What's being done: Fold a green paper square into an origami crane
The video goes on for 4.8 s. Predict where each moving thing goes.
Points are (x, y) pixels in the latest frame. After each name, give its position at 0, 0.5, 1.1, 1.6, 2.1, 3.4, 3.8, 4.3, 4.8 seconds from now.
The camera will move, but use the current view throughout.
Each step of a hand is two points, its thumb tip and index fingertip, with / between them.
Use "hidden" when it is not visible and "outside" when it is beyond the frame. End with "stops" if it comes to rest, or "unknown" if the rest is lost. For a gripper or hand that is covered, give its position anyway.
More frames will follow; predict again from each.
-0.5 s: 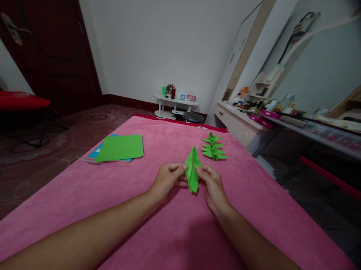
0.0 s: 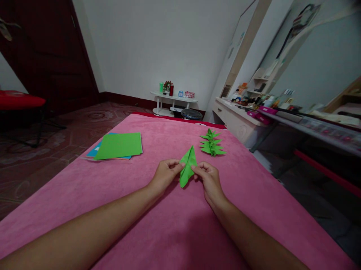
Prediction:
partly folded green origami paper: (188, 167) (187, 171) (186, 173) (186, 176) (186, 175) (184, 178) (182, 179) (183, 180) (185, 188)
left hand: (187, 163)/(187, 168) (189, 167)/(186, 171) (192, 166)/(192, 173) (194, 172)/(192, 176) (193, 173)/(190, 177) (188, 165)/(185, 169) (186, 161)/(183, 168) (185, 163)/(185, 165) (191, 172)/(190, 172)
right hand: (192, 165)/(195, 171) (193, 165)/(194, 171) (193, 166)/(192, 172) (197, 165)/(198, 171) (194, 164)/(196, 160) (189, 170)/(190, 168) (187, 172)/(187, 165) (187, 171)/(187, 165) (189, 168)/(188, 162)

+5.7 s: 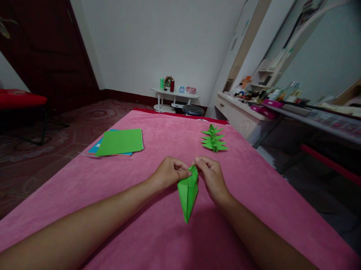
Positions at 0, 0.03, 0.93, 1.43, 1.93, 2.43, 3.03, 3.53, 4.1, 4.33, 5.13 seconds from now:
partly folded green origami paper: (188, 191) (189, 190) (188, 180) (190, 181) (188, 187) (188, 188) (189, 189) (190, 191) (188, 183) (186, 177) (189, 189)
left hand: (194, 174)/(192, 175) (194, 172)/(192, 174) (188, 161)/(187, 165) (188, 163)/(184, 165) (190, 165)/(183, 169) (190, 165)/(182, 168) (188, 162)/(182, 169) (190, 162)/(184, 173) (186, 158)/(182, 164) (182, 154)/(181, 160) (189, 162)/(186, 167)
right hand: (196, 160)/(194, 166) (198, 158)/(194, 164) (191, 164)/(191, 166) (189, 166)/(190, 168) (187, 167)/(189, 170) (187, 169)/(188, 170) (188, 169)/(189, 171) (189, 169)/(190, 173) (189, 167)/(189, 171) (189, 167)/(188, 170) (187, 169)/(189, 174)

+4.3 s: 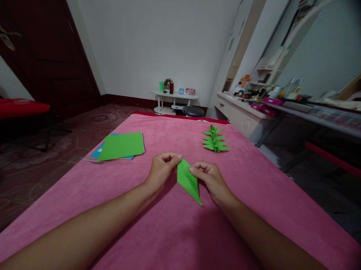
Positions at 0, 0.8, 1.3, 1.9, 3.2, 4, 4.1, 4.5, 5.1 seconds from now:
partly folded green origami paper: (188, 179) (191, 191) (191, 191) (186, 170) (187, 176) stops
left hand: (183, 156)/(182, 162) (190, 164)/(187, 168) (191, 161)/(186, 171) (192, 164)/(191, 170) unknown
right hand: (190, 169)/(190, 172) (189, 171)/(190, 176) (187, 171)/(192, 175) (198, 161)/(199, 163) (198, 172)/(198, 174) (197, 174)/(197, 176) (197, 174)/(197, 176) (197, 174)/(198, 176) (200, 174)/(199, 176)

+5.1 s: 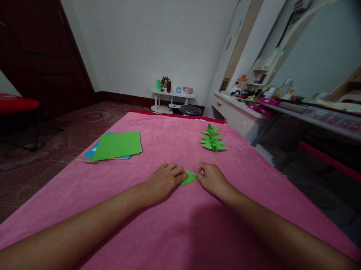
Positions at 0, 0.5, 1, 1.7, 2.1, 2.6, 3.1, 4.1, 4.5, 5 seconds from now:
partly folded green origami paper: (186, 178) (185, 181) (188, 178) (188, 178) (185, 177) (186, 154) (183, 159) (184, 168) (184, 169) (184, 171)
left hand: (179, 183)/(190, 177) (182, 185)/(185, 181) (183, 185)/(191, 179) (182, 184)/(191, 178) (175, 178)/(185, 160) (178, 150)/(180, 149) (184, 153)/(186, 158) (190, 165)/(189, 168) (191, 165)/(190, 168) (192, 170)/(191, 172)
right hand: (199, 174)/(198, 175) (192, 189)/(185, 172) (187, 203)/(197, 175) (196, 195)/(201, 180) (193, 175)/(191, 171) (189, 158)/(193, 163) (190, 157)/(189, 164) (191, 160)/(193, 166) stops

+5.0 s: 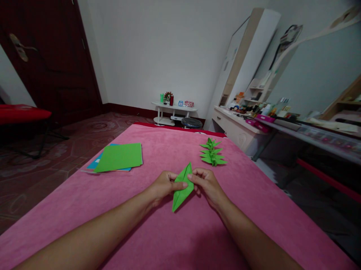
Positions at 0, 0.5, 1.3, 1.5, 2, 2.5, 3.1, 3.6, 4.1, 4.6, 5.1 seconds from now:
partly folded green origami paper: (183, 186) (183, 187) (186, 189) (186, 191) (188, 194) (185, 187) (184, 191) (183, 197) (180, 184) (183, 183) (186, 166)
left hand: (190, 185)/(190, 187) (189, 186)/(190, 187) (194, 188)/(191, 190) (192, 187)/(187, 193) (196, 194)/(191, 198) (191, 182)/(189, 184) (186, 174)/(186, 178) (188, 177)/(188, 178) (177, 164)/(175, 169) (174, 164)/(170, 170) (172, 162)/(171, 162)
right hand: (188, 175)/(191, 181) (191, 173)/(190, 179) (191, 170)/(192, 178) (186, 175)/(190, 178) (192, 173)/(196, 182) (192, 171)/(192, 175) (188, 175)/(189, 177) (187, 179)/(187, 182) (185, 176)/(185, 181) (186, 174)/(188, 179) (193, 172)/(191, 170)

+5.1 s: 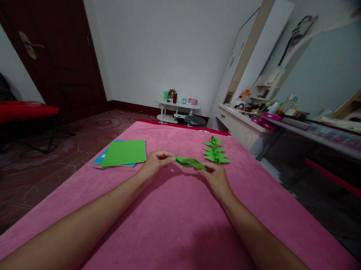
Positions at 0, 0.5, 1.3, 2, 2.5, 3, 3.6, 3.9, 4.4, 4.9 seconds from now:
partly folded green origami paper: (190, 163) (186, 178) (183, 177) (182, 185) stops
left hand: (176, 159)/(175, 159) (166, 182)/(170, 182) (163, 176)/(166, 178) (171, 184)/(176, 173) (179, 193)/(186, 189) (178, 189)/(184, 184) (174, 187)/(184, 184) (181, 189)/(184, 186) (181, 192)/(186, 192) (179, 192)/(183, 195)
right hand: (197, 169)/(194, 167) (202, 174)/(194, 171) (201, 174)/(192, 172) (192, 189)/(196, 196) (196, 187)/(198, 180) (188, 192)/(188, 188) (193, 191)/(189, 185) (187, 193)/(188, 186) (187, 194)/(186, 193) (186, 195)/(183, 194)

